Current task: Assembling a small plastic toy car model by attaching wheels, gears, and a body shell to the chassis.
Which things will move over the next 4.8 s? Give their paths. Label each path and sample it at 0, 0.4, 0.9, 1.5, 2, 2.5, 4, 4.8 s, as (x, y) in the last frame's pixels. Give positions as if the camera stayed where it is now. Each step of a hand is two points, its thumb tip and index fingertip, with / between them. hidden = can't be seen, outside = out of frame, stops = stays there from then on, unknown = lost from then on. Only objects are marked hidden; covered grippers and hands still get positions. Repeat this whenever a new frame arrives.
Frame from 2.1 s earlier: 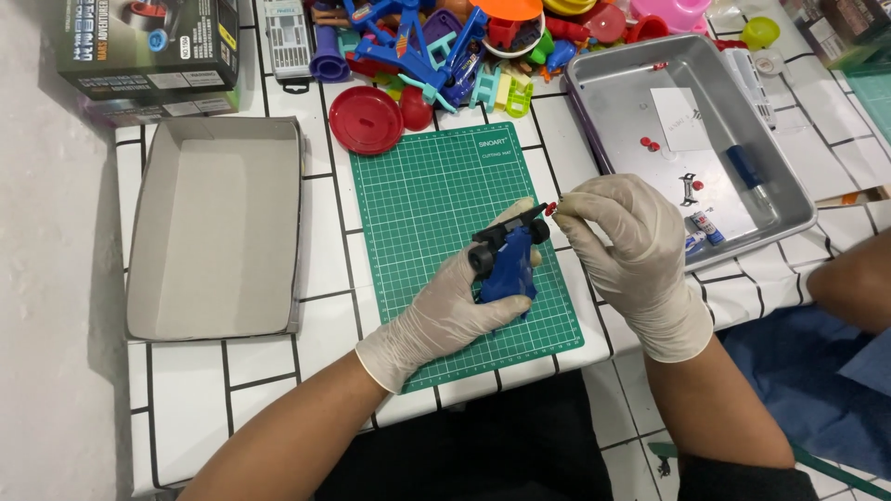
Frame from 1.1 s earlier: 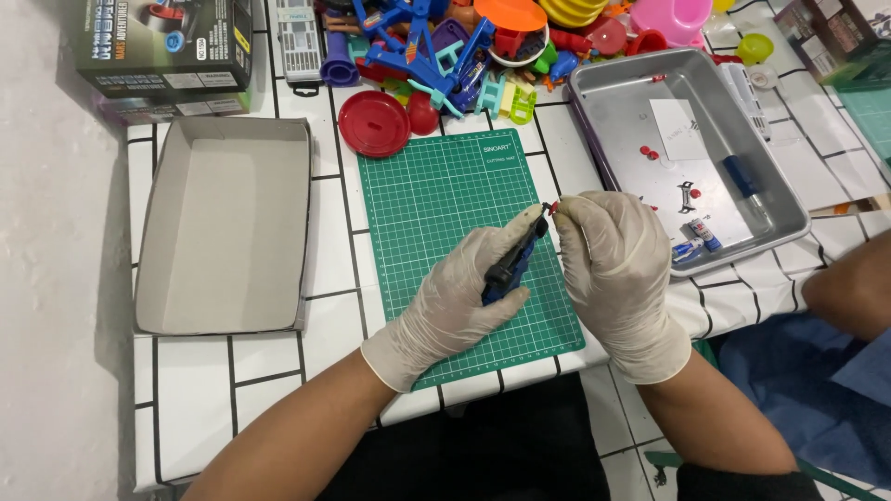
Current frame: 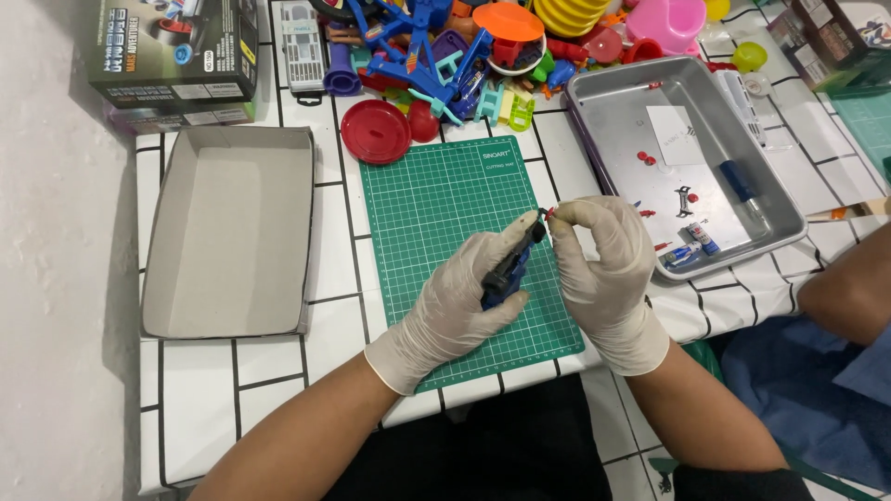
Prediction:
blue toy car: (508, 269) (498, 253) (474, 243) (495, 275) (495, 284) (494, 284) (496, 278) (501, 284)
small red roller wheel: (550, 214) (531, 200) (501, 179) (537, 220) hidden hidden (551, 238) (540, 242)
small red roller wheel: (650, 160) (650, 160) (644, 159) (558, 194) (483, 217) (480, 217) (493, 207) (491, 216)
left hand: (526, 291)/(527, 216) (526, 284)/(515, 194) (505, 249)/(503, 223) (531, 297)/(529, 260) (524, 312)/(530, 262) (526, 313)/(532, 263) (507, 282)/(518, 242) (526, 305)/(510, 226)
right hand: (553, 212)/(556, 222) (556, 222)/(546, 200) (655, 163)/(646, 152) (563, 196)/(560, 193) (488, 212)/(484, 209) (478, 211)/(476, 204) (662, 172)/(652, 165) (543, 208)/(546, 204)

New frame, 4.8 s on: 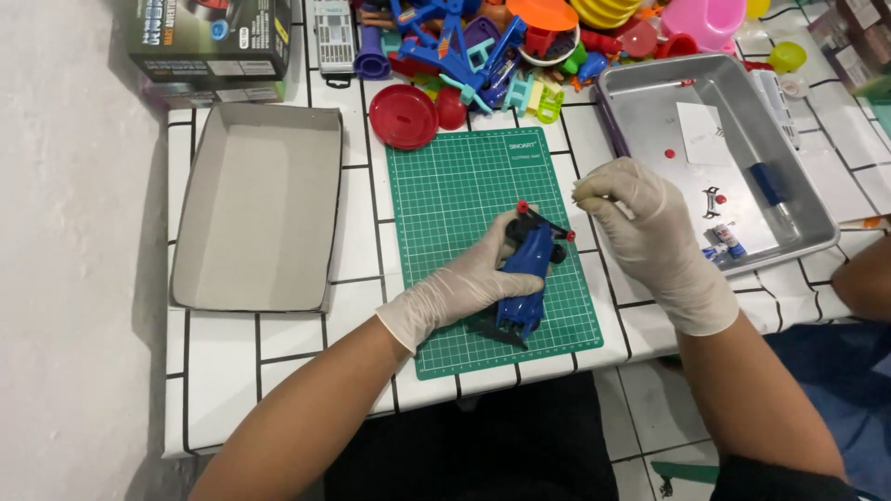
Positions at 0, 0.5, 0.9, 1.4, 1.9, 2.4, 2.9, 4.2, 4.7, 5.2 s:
blue toy car: (526, 276) (523, 277) (524, 278) (524, 278) (524, 278) (524, 277) (524, 279) (527, 281) (507, 224) (489, 203)
small red roller wheel: (569, 235) hidden hidden hidden hidden hidden hidden hidden (541, 161) (498, 135)
small red roller wheel: (522, 206) (521, 210) (522, 211) (521, 211) (522, 210) (523, 211) (526, 211) (527, 213) (469, 162) (433, 160)
small red roller wheel: (670, 153) (670, 153) (670, 153) (670, 153) (670, 153) (670, 153) (670, 153) (670, 153) (631, 194) (578, 250)
left hand: (552, 297)/(538, 218) (548, 293)/(532, 210) (546, 292)/(533, 210) (547, 293)/(535, 211) (545, 294)/(533, 214) (548, 293)/(536, 212) (548, 293)/(539, 211) (555, 299)/(545, 215) (534, 226)/(525, 193) (498, 195)/(488, 173)
right hand: (574, 201)/(576, 197) (530, 205)/(530, 200) (528, 207)/(529, 204) (526, 211)/(533, 206) (527, 211)/(534, 208) (537, 217)/(539, 201) (532, 212)/(530, 203) (533, 217)/(531, 207) (668, 158)/(666, 150) (568, 263)/(570, 238)

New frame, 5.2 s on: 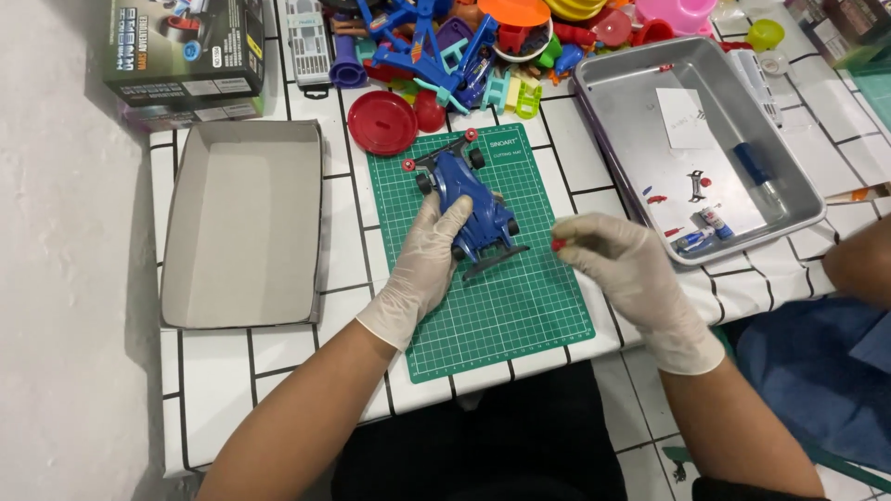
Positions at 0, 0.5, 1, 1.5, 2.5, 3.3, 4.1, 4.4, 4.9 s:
small red roller wheel: (471, 135) (482, 138) (482, 138) (480, 142) (494, 140) (484, 140) (486, 139) stops
small red roller wheel: (558, 244) (528, 263) stops
left hand: (475, 194)/(465, 173) (503, 216)/(478, 182) (502, 215)/(474, 179) (497, 207)/(480, 185) (497, 215)/(480, 184) (495, 212)/(471, 179) (491, 210)/(472, 180) (486, 207)/(471, 181) (499, 217)/(475, 180)
right hand: (549, 258)/(550, 232) (524, 271)/(524, 249) (525, 268)/(523, 241) (525, 271)/(523, 247) (535, 279)/(531, 258) (530, 269)/(528, 255) (525, 274)/(525, 252) (524, 278)/(525, 255) (517, 276)/(529, 252)

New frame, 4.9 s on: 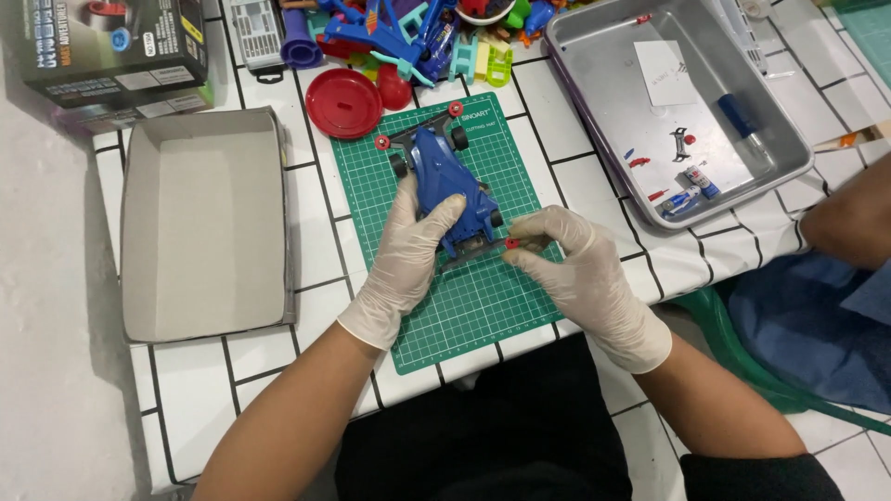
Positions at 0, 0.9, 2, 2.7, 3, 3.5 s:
blue toy car: (445, 185) (444, 189) (426, 181) (427, 182) (432, 182) (410, 179)
small red roller wheel: (455, 109) (450, 112) (422, 107) (423, 109) (430, 111) (395, 106)
small red roller wheel: (381, 142) (381, 145) (359, 145) (361, 148) (366, 149) (340, 150)
small red roller wheel: (511, 244) (506, 236) (494, 222) (497, 226) (497, 231) (478, 213)
left hand: (471, 195)/(444, 157) (454, 190)/(439, 159) (453, 180)/(424, 154) (464, 185)/(436, 168) (470, 191)/(429, 154) (428, 175)/(395, 157)
right hand: (496, 255)/(505, 229) (715, 166)/(709, 164) (555, 227)/(555, 214) (522, 237)/(528, 227) (506, 238)/(510, 224) (499, 270)/(497, 259)

